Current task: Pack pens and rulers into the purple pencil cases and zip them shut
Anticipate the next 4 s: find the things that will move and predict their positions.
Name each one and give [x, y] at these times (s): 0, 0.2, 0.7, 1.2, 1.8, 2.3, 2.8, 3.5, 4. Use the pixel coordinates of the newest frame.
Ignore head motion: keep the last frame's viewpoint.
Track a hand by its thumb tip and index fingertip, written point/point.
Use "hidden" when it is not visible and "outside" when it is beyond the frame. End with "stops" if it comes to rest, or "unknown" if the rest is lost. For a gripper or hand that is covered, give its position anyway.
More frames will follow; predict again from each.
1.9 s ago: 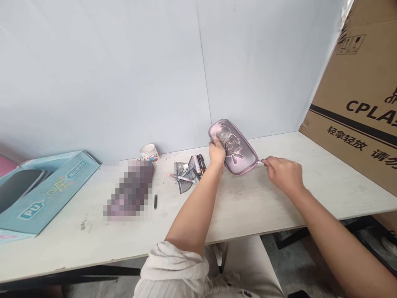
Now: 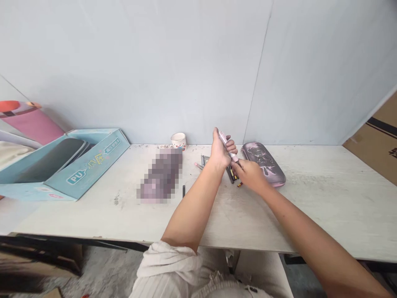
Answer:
slim pink pen: [198, 166] [202, 168] [210, 174] [222, 161] [242, 166] [241, 167] [241, 165] [240, 166] [244, 163]
black pen: [236, 165] [237, 171] [234, 172] [230, 173] stops
left hand: [220, 129]/[230, 138] [215, 132]/[222, 138] [212, 153]/[213, 153] [215, 163]/[213, 164] [236, 164]/[231, 174] [230, 166]/[228, 173] stops
right hand: [233, 163]/[236, 170] [236, 183]/[242, 188] [219, 178]/[224, 175] [230, 161]/[233, 166] [258, 168]/[251, 164] [252, 169]/[249, 163] [251, 167]/[249, 162] [250, 165]/[250, 161] [254, 163]/[252, 163]

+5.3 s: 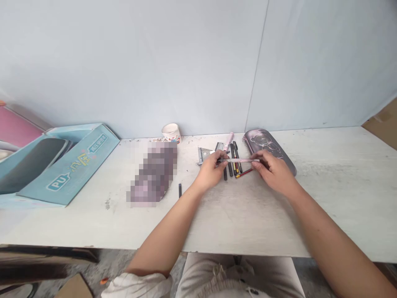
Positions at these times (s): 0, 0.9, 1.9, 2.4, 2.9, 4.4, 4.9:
purple pencil case: [269, 148] [269, 148] [249, 149] [247, 146] stops
purple pencil case: [154, 172] [154, 172] [154, 172] [153, 177] [145, 206] [367, 145] [356, 160]
slim pink pen: [239, 161] [242, 160] [226, 156] stops
gray rulers and protractor set: [207, 156] [207, 156] [210, 162] [214, 164] stops
left hand: [226, 163]/[227, 161] [225, 165]/[236, 153] [221, 162]/[210, 149] [160, 158]/[148, 153] [154, 191]/[165, 188] [369, 126]/[333, 132] [342, 137]/[318, 133]
right hand: [254, 161]/[252, 161] [250, 166]/[256, 173] [246, 160]/[251, 149] [179, 181]/[179, 173] [162, 165]/[154, 169] [396, 158]/[384, 134] outside/[392, 157]

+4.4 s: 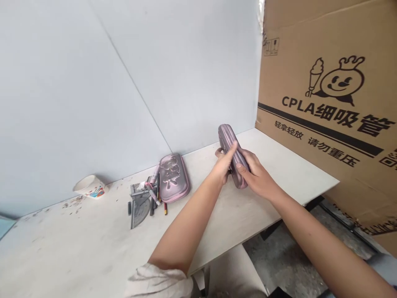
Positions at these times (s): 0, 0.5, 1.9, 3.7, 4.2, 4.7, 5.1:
purple pencil case: [234, 156] [246, 162] [224, 151] [238, 149] [280, 184] [261, 153] [244, 151]
gray rulers and protractor set: hidden [247, 157] [197, 177] [188, 175] stops
left hand: [230, 142]/[227, 147] [229, 151]/[222, 149] [214, 152]/[210, 144] [226, 138]/[224, 138] [276, 167]/[273, 160] [212, 151]/[209, 148] [200, 153]/[199, 156]
right hand: [239, 164]/[237, 146] [269, 160]/[265, 153] [230, 158]/[222, 143] [271, 156]/[270, 163] [294, 148]/[285, 149] [262, 146]/[263, 143] [202, 161]/[206, 157]

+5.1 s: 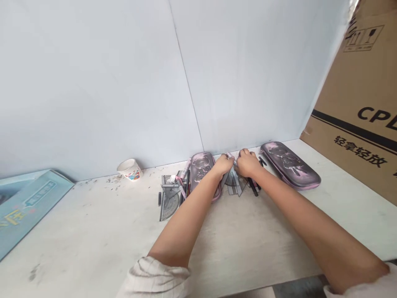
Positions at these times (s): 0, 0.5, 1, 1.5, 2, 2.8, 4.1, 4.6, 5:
thick pink pen: [231, 157] [238, 155] [242, 158] [234, 154] stops
slim pink pen: hidden hidden hidden hidden hidden [257, 166] [263, 164] [277, 160] [280, 159]
black pen: [251, 173] [247, 172] [243, 179] stops
left hand: [235, 156]/[232, 158] [224, 137]/[231, 144] [242, 156]/[243, 151] [247, 172]/[253, 164] [251, 168]/[255, 164] [250, 166]/[244, 173] [251, 167]/[246, 172] [248, 165]/[246, 170] [239, 160]/[245, 159]
right hand: [235, 164]/[239, 161] [247, 179]/[250, 180] [251, 186]/[255, 181] [255, 179]/[259, 180] [260, 173]/[263, 173] [267, 164]/[264, 165] [272, 166]/[271, 162] [281, 162]/[279, 162] [286, 163]/[281, 158]

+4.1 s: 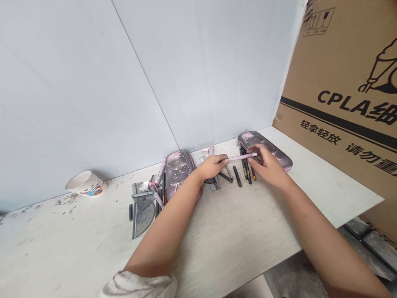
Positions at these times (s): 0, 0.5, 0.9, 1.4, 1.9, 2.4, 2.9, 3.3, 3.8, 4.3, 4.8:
purple pencil case: [267, 150] [267, 150] [267, 150] [267, 150] [267, 150] [267, 150] [267, 150] [267, 150] [263, 147] [252, 153] [249, 156]
slim pink pen: [241, 157] [253, 152] [256, 150] [243, 155] [237, 158] [236, 157] [234, 157] [233, 161] [232, 171] stops
gray rulers and protractor set: [213, 181] [213, 181] [213, 181] [213, 181] [213, 181] [213, 181] [213, 181] [213, 181] [214, 178] [217, 169] [223, 177]
left hand: [230, 161]/[225, 168] [227, 159]/[226, 165] [217, 156]/[223, 154] [224, 157]/[226, 158] [228, 162]/[228, 163] [225, 161]/[226, 161] [224, 161]/[225, 160] [222, 165]/[230, 158] [217, 164]/[216, 154] [238, 158]/[225, 153] [230, 163]/[220, 156]
right hand: [250, 158]/[248, 153] [258, 153]/[255, 153] [262, 153]/[258, 149] [254, 155]/[248, 153] [247, 157]/[247, 160] [247, 158]/[246, 157] [248, 158]/[247, 159] [243, 162]/[247, 169] [259, 153]/[261, 153] [251, 162]/[251, 153] [253, 164]/[253, 154]

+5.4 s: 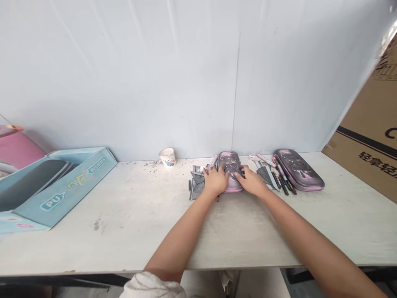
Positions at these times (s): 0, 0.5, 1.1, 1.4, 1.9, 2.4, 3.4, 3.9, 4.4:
purple pencil case: [230, 170] [217, 153] [202, 163] [201, 164] [212, 168] [207, 162] [207, 160] [211, 171] [241, 175]
left hand: [230, 172]/[223, 166] [214, 153]/[206, 144] [204, 172]/[212, 161] [202, 173]/[211, 162] [202, 176]/[208, 163] [202, 168]/[199, 161] [199, 167]/[202, 167] [211, 171]/[207, 165] [215, 174]/[215, 166]
right hand: [237, 174]/[240, 168] [227, 170]/[230, 156] [225, 176]/[230, 174] [231, 177]/[230, 176] [240, 166]/[239, 165] [240, 172]/[238, 173] [234, 170]/[232, 170] [222, 183]/[226, 178] [269, 177]/[266, 172]

